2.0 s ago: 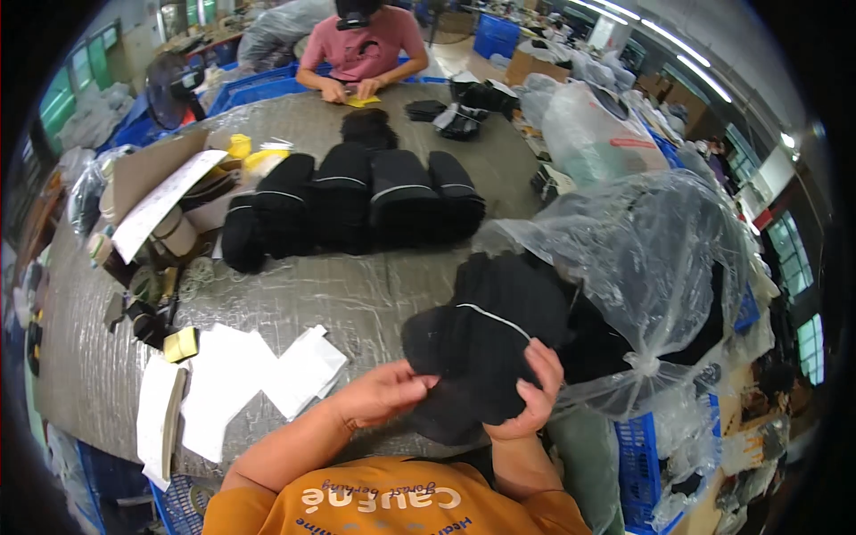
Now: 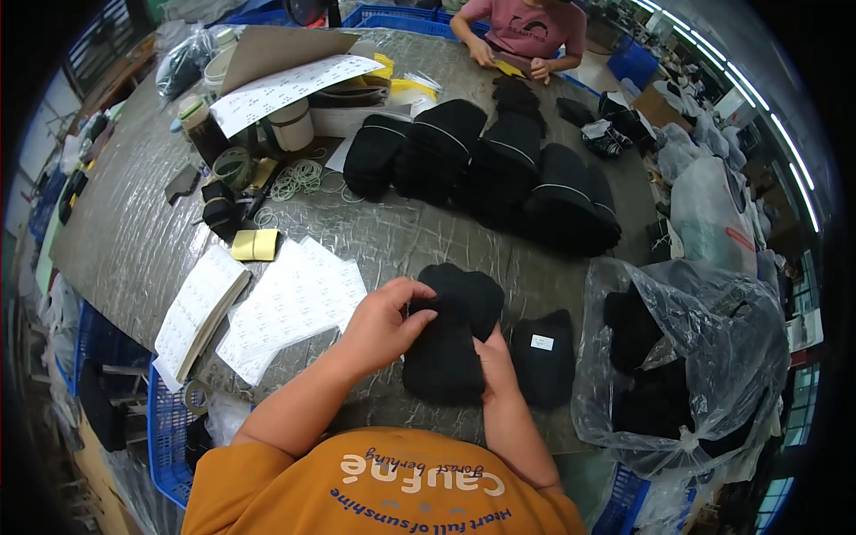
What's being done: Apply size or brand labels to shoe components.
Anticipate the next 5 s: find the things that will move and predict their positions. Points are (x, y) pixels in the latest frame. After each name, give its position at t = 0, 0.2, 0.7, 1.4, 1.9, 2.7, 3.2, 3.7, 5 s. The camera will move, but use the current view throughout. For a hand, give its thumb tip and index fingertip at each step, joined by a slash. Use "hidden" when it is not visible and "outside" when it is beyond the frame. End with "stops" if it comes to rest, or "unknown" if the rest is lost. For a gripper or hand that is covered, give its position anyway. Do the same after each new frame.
thick stack of black fabric pieces: (452, 341) (468, 323) (469, 319) (471, 324) (494, 337) (382, 242) (360, 242) (372, 248) (376, 248)
white rubber band: hidden (461, 333) (464, 350) (470, 379) hidden hidden hidden hidden hidden
left hand: (423, 318)/(425, 288) (381, 293)/(376, 287) (431, 373)/(440, 363) (431, 405)/(426, 400) (399, 411)/(385, 409) (348, 228)/(362, 214) (331, 222)/(331, 228) (350, 276)/(345, 246) (377, 356)/(382, 341)
right hand: (459, 332)/(472, 300) (469, 324)/(483, 299) (491, 333)/(471, 307) (496, 332)/(461, 315) (530, 342)/(498, 311) (368, 290)/(349, 267) (370, 266)/(374, 236) (377, 290)/(410, 226) (412, 381)/(421, 348)

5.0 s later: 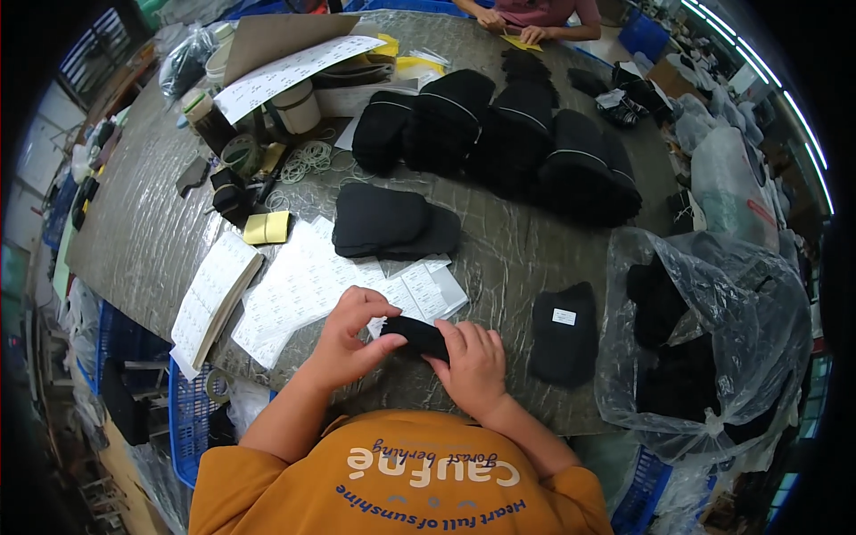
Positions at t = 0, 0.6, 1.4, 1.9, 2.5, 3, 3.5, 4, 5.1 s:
small stack of black fabric pieces: (415, 337) (404, 338) (429, 318) (491, 318) (482, 309) (479, 315) (483, 289) stops
black fabric shoe piece: hidden hidden hidden hidden hidden (483, 262) (515, 240) (507, 241) (532, 280)
left hand: (390, 333)/(394, 317) (373, 317)/(372, 323) (404, 327)/(398, 284) (480, 337)/(484, 303) (479, 284)/(471, 284) (460, 213)/(465, 225) (447, 204)/(455, 212) (329, 198)/(323, 206) (195, 171)/(196, 178)
right hand: (429, 359)/(437, 324) (426, 359)/(431, 329) (528, 357)/(529, 338) (484, 345)/(506, 302) (488, 334)/(495, 283) (488, 321)/(496, 279) (491, 255)/(487, 234) (491, 258)/(488, 243) (509, 302)/(512, 276)

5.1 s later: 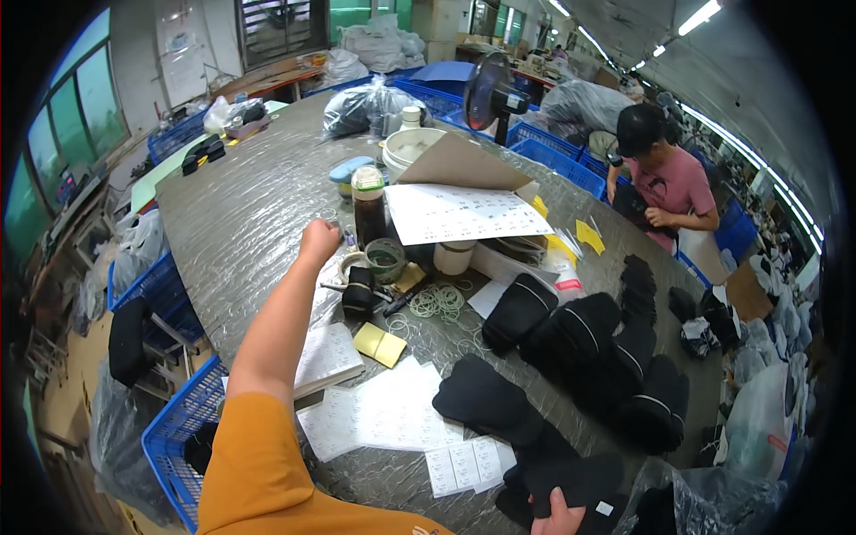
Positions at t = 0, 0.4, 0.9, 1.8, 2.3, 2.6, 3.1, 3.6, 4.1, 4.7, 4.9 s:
black fabric shoe piece: (572, 481) (600, 479) (619, 480) (592, 525) (581, 520) (581, 520) (550, 504) (541, 505) (541, 505) hidden hidden
small thread snips: (332, 286) (314, 252) (297, 219) (533, 505) (529, 503) (529, 499) (486, 466) (380, 341) (326, 266) (339, 286) (339, 286)
left hand: (332, 232)/(328, 237) (340, 247)/(330, 245) (289, 220)/(291, 224) (508, 511)/(519, 496) (508, 509)/(512, 495) (509, 504)/(509, 495) (486, 476)/(486, 459) (403, 344)/(413, 341) (317, 270)/(312, 261) (495, 522)/(493, 508) (500, 511)/(494, 496)
right hand: (547, 492)/(558, 472) (571, 489)/(583, 476) (592, 488)/(601, 479) (558, 523)/(566, 510) (546, 523)/(558, 507) (546, 522)/(556, 508) (520, 510)/(531, 487) (520, 517)/(528, 517) (550, 498)/(556, 497) (525, 478)/(561, 428) (521, 496)/(560, 449)

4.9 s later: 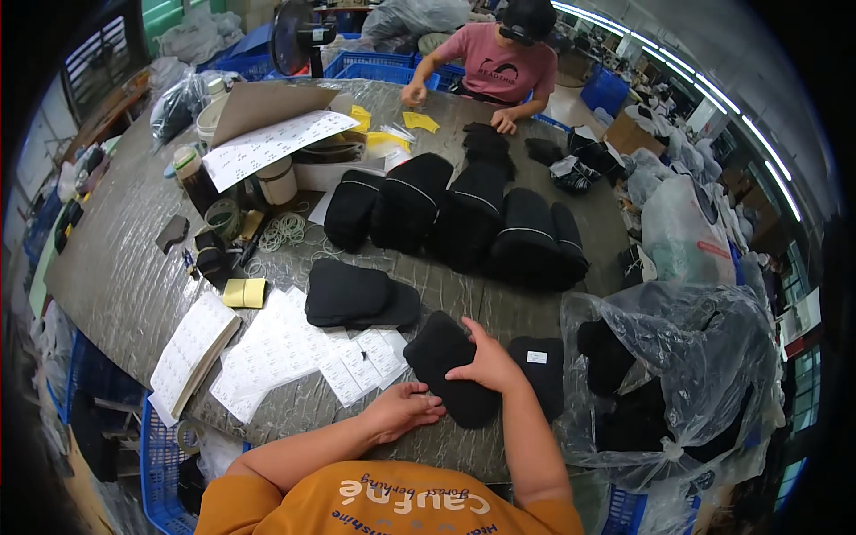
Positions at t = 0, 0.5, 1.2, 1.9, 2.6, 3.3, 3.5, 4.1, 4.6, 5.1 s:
small stack of black fabric pieces: (449, 366) (451, 385) (458, 388) (447, 403) (454, 420) (449, 416) (451, 425) stops
small white label sheet: (364, 364) (364, 364) (364, 364) (364, 364) (364, 364) (379, 372) (385, 378) (396, 432) (396, 442) (413, 451)
small white size label: hidden hidden hidden hidden hidden hidden hidden (422, 403) (492, 395) (453, 413)
left hand: (434, 402)/(427, 391) (419, 380)/(430, 350) (429, 388)/(424, 365) (426, 414)/(444, 368) (285, 420)/(283, 415) (371, 365)/(361, 347) (370, 380)/(360, 368) (401, 409)/(393, 408) (399, 427)/(391, 424) (417, 450)/(408, 442)
right hand: (446, 379)/(462, 319) (442, 423)/(463, 369) (453, 391)/(477, 361) (447, 423)/(465, 378) (449, 426)/(477, 383) (450, 414)/(474, 374) (410, 396)/(426, 353) (426, 403)/(430, 392) (498, 395)/(503, 398) (462, 409)/(465, 409)

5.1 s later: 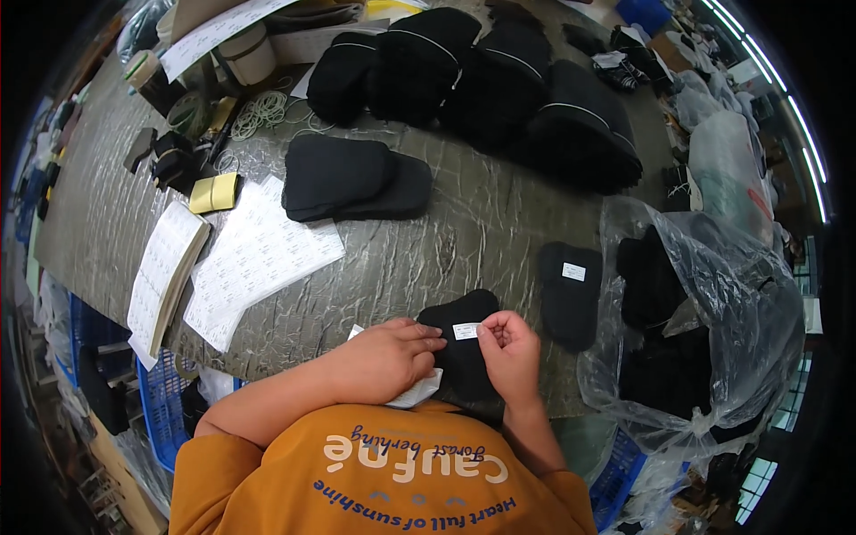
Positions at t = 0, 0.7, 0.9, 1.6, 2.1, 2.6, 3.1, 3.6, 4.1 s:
small white label sheet: (415, 387) (418, 393) (421, 396) (422, 395) (423, 394) (423, 391) (423, 387) (431, 386) (434, 388)
left hand: (421, 379)/(410, 367) (425, 388)/(418, 373) (426, 394)/(420, 378) (427, 391)/(421, 376) (427, 390)/(426, 374) (423, 390)/(422, 371) (424, 382)/(422, 368) (435, 370)/(433, 355) (437, 373)/(434, 362)
right hand: (477, 327)/(480, 328) (473, 327)/(475, 328) (474, 326)/(476, 327) (474, 330)/(478, 331) (473, 326)/(476, 329) (471, 328)/(480, 322) (471, 321)/(489, 312) (485, 317)/(499, 302) (486, 312)/(496, 314)

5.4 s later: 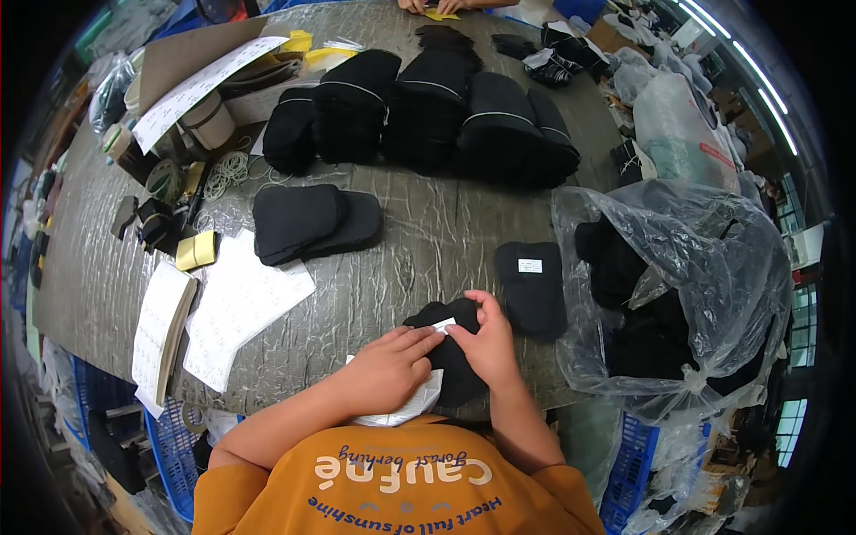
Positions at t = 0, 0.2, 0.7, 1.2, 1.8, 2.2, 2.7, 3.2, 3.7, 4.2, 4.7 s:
black fabric shoe piece: (447, 342) (452, 341) (465, 323) (527, 301) stops
small white label sheet: (412, 400) (414, 396) (400, 389) (388, 345) (390, 325) (400, 299) (382, 302) (378, 301) (388, 298) (377, 295) (384, 295)
small white size label: (444, 325) (446, 324) (465, 313) (521, 287) stops
left hand: (417, 382)/(414, 370) (420, 375)/(418, 362) (410, 365)/(404, 362) (390, 318)/(376, 321) (402, 291)/(396, 289) (387, 265)/(389, 260) (374, 259)/(377, 272) (366, 257)/(367, 264) (370, 268)/(368, 259) (372, 266)/(373, 259) (379, 265)/(371, 273)
right hand: (450, 328)/(464, 297) (448, 323)/(463, 295) (478, 308)/(494, 274) (402, 343)/(409, 308) (415, 329)/(420, 300) (434, 290)/(440, 270) (412, 299)/(415, 273) (420, 295)/(422, 273) (408, 298)/(414, 277) (412, 296)/(417, 271) (420, 273)/(420, 265)

